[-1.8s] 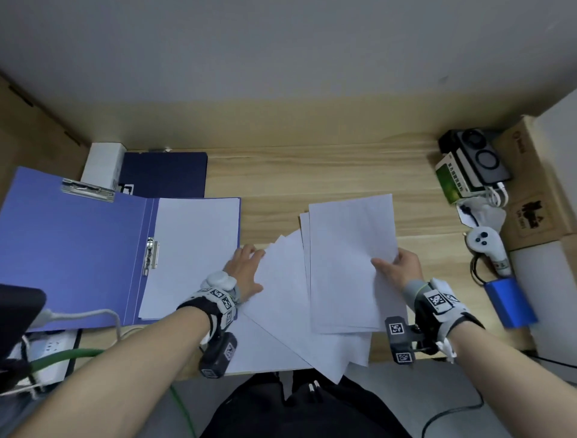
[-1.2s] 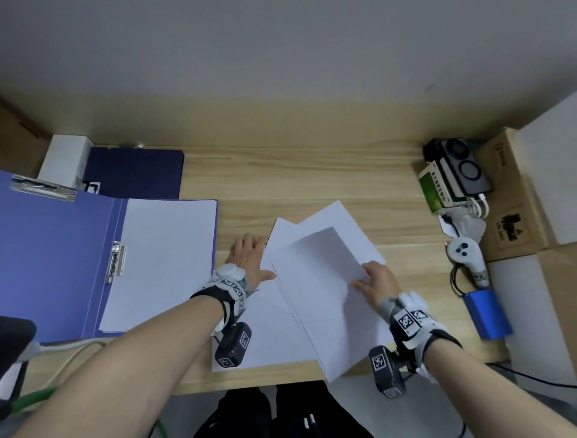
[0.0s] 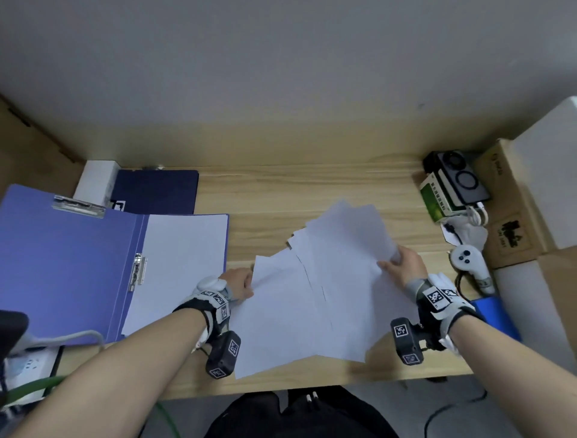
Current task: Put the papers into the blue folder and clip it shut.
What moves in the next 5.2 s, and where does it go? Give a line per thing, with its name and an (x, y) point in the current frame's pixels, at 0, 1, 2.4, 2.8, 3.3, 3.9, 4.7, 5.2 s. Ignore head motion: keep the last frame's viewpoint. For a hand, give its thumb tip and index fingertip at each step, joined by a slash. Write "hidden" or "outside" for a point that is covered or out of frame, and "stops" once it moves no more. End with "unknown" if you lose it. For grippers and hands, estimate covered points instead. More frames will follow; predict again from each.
stack of white papers: (338, 284) (361, 290) (293, 264) (293, 266) (289, 154) (291, 197) (292, 228) (305, 224)
left hand: (249, 293)/(245, 286) (278, 281)/(279, 261) (261, 290)/(243, 274) (261, 290)/(260, 276) (248, 208)/(246, 194) (261, 210)/(259, 193) (267, 225)/(266, 216) (264, 239)/(266, 228)
right hand: (379, 263)/(385, 258) (410, 291)/(417, 288) (335, 273)/(334, 269) (322, 280)/(330, 275) (333, 204)/(343, 189) (314, 207)/(320, 195) (307, 237)/(315, 221) (314, 231)/(319, 227)

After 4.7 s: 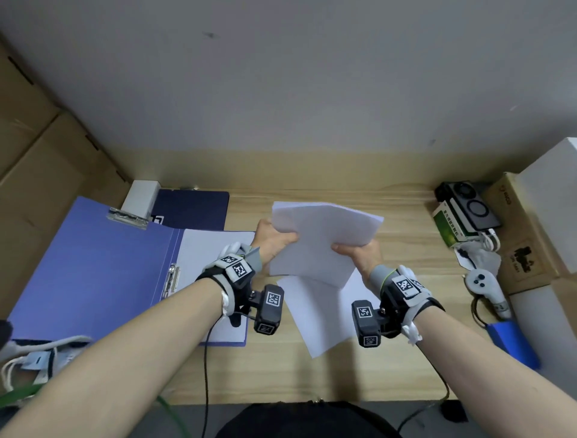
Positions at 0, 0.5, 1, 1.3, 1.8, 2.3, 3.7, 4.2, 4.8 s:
stack of white papers: (320, 242) (330, 240) (387, 310) (372, 319) (354, 289) (318, 272) (301, 250) (277, 248) (197, 295)
single white sheet: (325, 307) (325, 307) (331, 282) (342, 281) (296, 230) (299, 239) hidden hidden hidden
blue folder: (162, 280) (162, 280) (162, 280) (162, 280) (162, 280) (162, 280) (162, 280) (162, 280) (146, 283)
left hand: (298, 238)/(298, 229) (293, 252)/(295, 242) (306, 286)/(296, 270) (308, 298)/(303, 293) (250, 247)/(251, 243) (273, 270)/(271, 262) (275, 263)/(273, 252) (257, 264)/(255, 262) (170, 309)/(155, 314)
right hand: (333, 251)/(340, 237) (338, 247)/(342, 244) (399, 319)/(408, 318) (385, 322)/(396, 327) (366, 292)/(378, 293) (335, 272)/(341, 267) (314, 264)/(321, 248) (288, 259)/(292, 255) (240, 282)/(249, 292)

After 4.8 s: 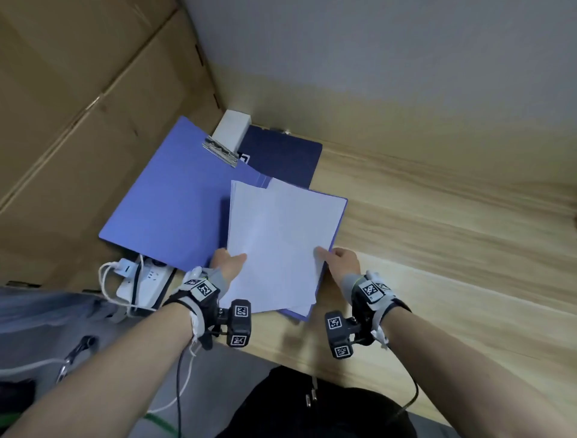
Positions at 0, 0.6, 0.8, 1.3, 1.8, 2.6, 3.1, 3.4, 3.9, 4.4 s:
stack of white papers: (270, 248) (339, 255) (373, 261) (397, 246) (403, 270) (402, 272) (403, 273) (403, 272) (403, 272) (409, 283)
blue folder: (224, 221) (342, 260) (379, 269) (409, 276) stops
left hand: (244, 255)/(228, 255) (315, 251)/(290, 241) (350, 256)/(321, 245) (383, 247)/(348, 243) (348, 232)/(348, 218) (338, 221)/(347, 201) (335, 222)/(343, 199) (330, 225)/(345, 198) (337, 203)/(356, 191) (338, 202)/(344, 188)
right hand: (320, 250)/(329, 263) (449, 277)/(446, 279) (498, 294)/(493, 292) (485, 254)/(476, 259) (429, 270)/(433, 271) (427, 273)/(432, 276) (427, 274)/(433, 277) (428, 274)/(433, 277) (428, 273)/(432, 276) (434, 285)/(438, 286)

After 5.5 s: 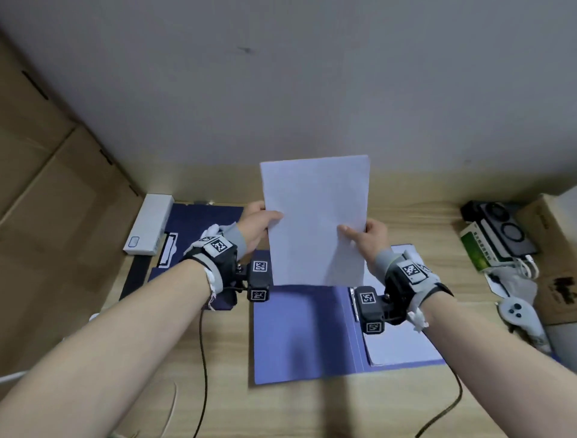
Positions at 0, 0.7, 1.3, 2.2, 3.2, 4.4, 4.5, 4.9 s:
stack of white papers: (316, 221) (308, 188) (304, 304) (303, 310) stops
left hand: (281, 217)/(281, 210) (277, 190)/(280, 190) (277, 288)/(277, 287) (261, 297)/(261, 297) (309, 244)/(312, 241) (284, 247)/(269, 249) (285, 248)/(270, 250) (282, 247)/(265, 247)
right hand: (341, 230)/(344, 227) (325, 190)/(329, 187) (326, 281)/(330, 283) (332, 286)/(341, 285) (318, 295)/(325, 265) stops

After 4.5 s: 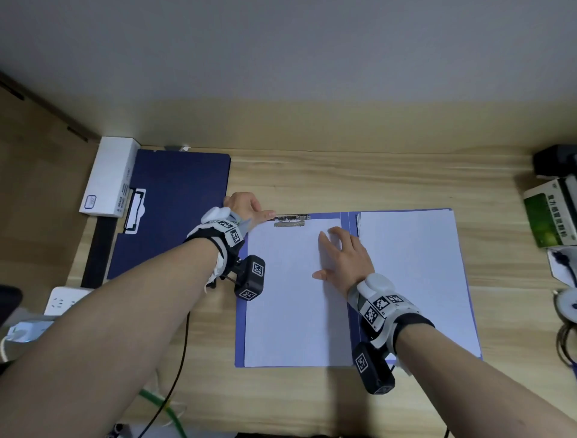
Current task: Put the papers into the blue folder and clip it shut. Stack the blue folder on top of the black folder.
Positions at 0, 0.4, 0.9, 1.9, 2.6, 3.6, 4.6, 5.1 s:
blue folder: (353, 285) (353, 285) (354, 285) (402, 290) (383, 284) (194, 219) (225, 203) (238, 216)
black clipboard folder: (174, 210) (174, 210) (174, 210) (174, 210) (174, 210) hidden (203, 115) (225, 180)
left hand: (277, 213)/(256, 215) (272, 211)/(251, 210) (242, 286)/(225, 291) (400, 245)/(412, 272) (366, 326)/(353, 325) (122, 244)/(124, 239) (154, 252)/(145, 230) (166, 251)/(157, 232)
right hand: (314, 278)/(324, 237) (316, 277)/(324, 237) (322, 305)/(317, 274) (491, 257)/(448, 271) (448, 312)/(460, 316) (208, 252)/(218, 238) (232, 250)/(239, 228) (237, 249)/(244, 232)

